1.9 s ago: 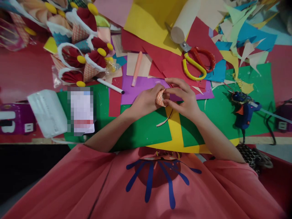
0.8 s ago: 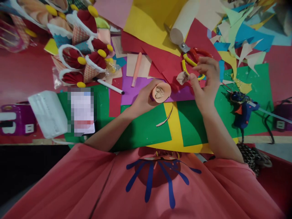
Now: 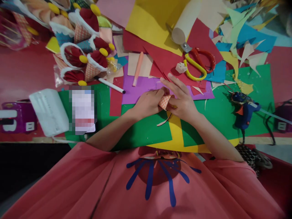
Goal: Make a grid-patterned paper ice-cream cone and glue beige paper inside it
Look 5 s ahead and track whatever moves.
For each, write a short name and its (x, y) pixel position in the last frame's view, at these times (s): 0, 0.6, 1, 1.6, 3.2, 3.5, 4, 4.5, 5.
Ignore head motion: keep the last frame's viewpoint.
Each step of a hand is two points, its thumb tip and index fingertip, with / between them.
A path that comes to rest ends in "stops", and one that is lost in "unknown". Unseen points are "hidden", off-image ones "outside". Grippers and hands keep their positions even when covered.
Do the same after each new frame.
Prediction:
orange grid-patterned paper cone: (165, 102) (163, 98) (164, 104) (163, 103) (157, 84) (158, 84) (159, 88) (160, 88) (157, 84)
crumpled beige paper wad: (181, 68) (181, 68) (181, 68) (181, 68) (175, 93) stops
blue hot glue gun: (246, 109) (246, 109) (246, 109) (246, 109) (246, 109) (246, 109) (246, 109) (238, 98) (217, 70)
left hand: (164, 103)/(168, 95) (168, 101)/(165, 95) (167, 107)/(168, 96) (168, 106)/(167, 99) (164, 91)/(159, 80) (163, 91)/(159, 80) (166, 94)/(161, 83) (165, 93)/(161, 83) (164, 90)/(157, 80)
right hand: (163, 101)/(168, 108) (166, 101)/(165, 99) (163, 100)/(166, 104) (166, 102)/(164, 103) (177, 86)/(178, 86) (184, 84)/(184, 84) (244, 120)/(252, 124) unknown

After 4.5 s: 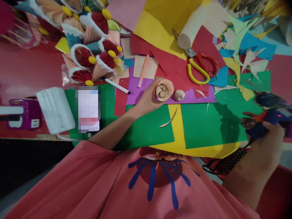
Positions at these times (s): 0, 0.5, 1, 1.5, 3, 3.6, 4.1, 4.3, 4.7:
blue hot glue gun: (242, 101) (228, 78) (200, 90) (200, 91) (205, 91) (203, 91) stops
left hand: (169, 96)/(166, 86) (168, 92)/(162, 82) (171, 93)/(167, 82) (171, 95)/(168, 81) (168, 96)/(168, 81) (161, 85)/(167, 85) (160, 80)/(164, 86) stops

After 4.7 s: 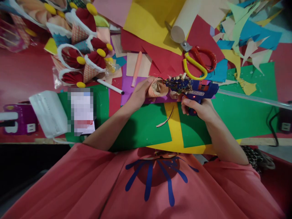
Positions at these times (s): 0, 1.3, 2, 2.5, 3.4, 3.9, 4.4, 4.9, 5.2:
orange grid-patterned paper cone: (157, 89) (157, 90) (156, 92) (157, 94) (153, 81) (149, 79) (156, 83) (161, 87) (164, 93)
crumpled beige paper wad: (174, 95) (174, 95) (174, 95) (174, 95) (174, 95) (175, 92) (182, 87) (182, 85) (177, 91)
blue hot glue gun: (194, 90) (193, 94) (191, 95) (190, 96) (243, 105) stops
left hand: (154, 78)/(160, 84) (152, 76)/(157, 88) (156, 78)/(158, 86) (159, 78)/(155, 94) (145, 71)/(151, 85) (135, 63)/(150, 75) (147, 80)/(159, 82) (162, 97)/(164, 82) (167, 105)/(169, 86)
right hand: (179, 98)/(181, 102) (177, 102)/(177, 99) (177, 103)/(175, 102) (177, 104)/(177, 105) (255, 98)/(261, 106) (172, 94)/(171, 88) (188, 77)/(177, 76) (189, 87)/(184, 74) (177, 102)/(181, 84)

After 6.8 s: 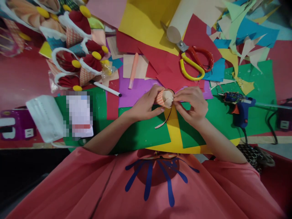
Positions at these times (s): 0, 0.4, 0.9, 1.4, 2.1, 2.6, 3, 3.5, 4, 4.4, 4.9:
orange grid-patterned paper cone: (163, 99) (163, 97) (164, 97) (169, 100) (166, 96) (168, 95) (164, 102) (164, 102) (163, 102) stops
crumpled beige paper wad: (168, 98) (166, 96) (166, 96) (170, 99) (165, 96) (167, 95) (167, 102) (167, 102) (166, 102) (167, 107) (166, 104)
left hand: (165, 110)/(167, 92) (164, 109)/(166, 90) (164, 107)/(164, 89) (169, 106)/(170, 90) (166, 101)/(164, 87) (168, 104)/(167, 83) (164, 107)/(169, 91) (166, 109)/(168, 95) (169, 112)/(168, 101) (166, 116)/(167, 105) (167, 114)/(168, 100)
right hand: (173, 103)/(170, 102) (170, 109)/(164, 103) (178, 103)/(173, 89) (166, 102)/(164, 94) (167, 96)/(166, 90) (168, 93)/(167, 88) (165, 98)/(165, 96) (166, 98)/(171, 102) (168, 100)/(170, 98) (164, 104)/(171, 100) (169, 100)/(172, 98)

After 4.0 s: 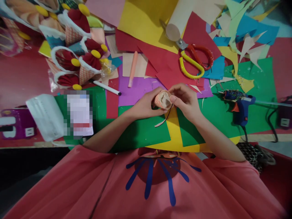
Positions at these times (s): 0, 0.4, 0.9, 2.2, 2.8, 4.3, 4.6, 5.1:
orange grid-patterned paper cone: (162, 100) (162, 104) (163, 102) (157, 99) (159, 96) (158, 97) (158, 94) (158, 97)
crumpled beige paper wad: (166, 100) (166, 105) (165, 102) (158, 96) (159, 95) (159, 95) (158, 93) (161, 94)
left hand: (168, 110)/(168, 99) (166, 114)/(166, 103) (167, 112)/(168, 98) (167, 111)/(162, 93) (155, 109)/(165, 96) (165, 110)/(163, 93) (165, 108)/(163, 90) (163, 112)/(165, 93)
right hand: (167, 98)/(169, 96) (163, 101)/(170, 98) (168, 98)/(171, 96) (161, 121)/(152, 100) (170, 116)/(161, 99) (166, 115)/(158, 97) (168, 114)/(159, 101) (166, 114)/(157, 101)

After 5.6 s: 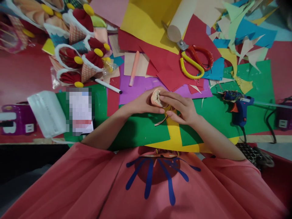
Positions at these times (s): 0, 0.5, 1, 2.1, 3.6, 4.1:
orange grid-patterned paper cone: (157, 98) (157, 98) (161, 100) (158, 95) (163, 94) (164, 93)
crumpled beige paper wad: (157, 96) (158, 95) (164, 97) (161, 93) (165, 93) (165, 93)
left hand: (165, 113)/(166, 98) (167, 111)/(165, 97) (169, 110)/(166, 95) (158, 89)/(170, 93) (156, 87)/(170, 88) (158, 88)/(170, 89)
right hand: (166, 113)/(158, 99) (163, 113)/(156, 99) (166, 110)/(158, 96) (169, 109)/(162, 94) (170, 104)/(163, 92) (174, 103)/(167, 90)

